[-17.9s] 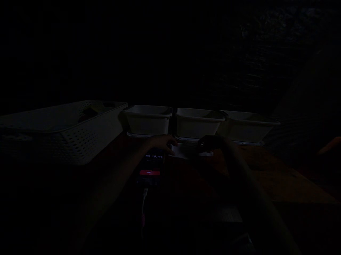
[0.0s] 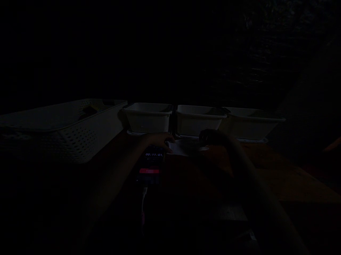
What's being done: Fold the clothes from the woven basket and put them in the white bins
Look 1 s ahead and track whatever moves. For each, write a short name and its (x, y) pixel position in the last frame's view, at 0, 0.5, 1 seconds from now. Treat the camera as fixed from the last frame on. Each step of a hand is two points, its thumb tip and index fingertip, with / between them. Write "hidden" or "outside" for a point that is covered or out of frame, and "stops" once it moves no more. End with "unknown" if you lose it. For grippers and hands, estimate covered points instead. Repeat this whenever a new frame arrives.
small pale cloth: (185, 147) (177, 147) (180, 148)
right hand: (200, 132)/(201, 136) (181, 144)/(176, 141) unknown

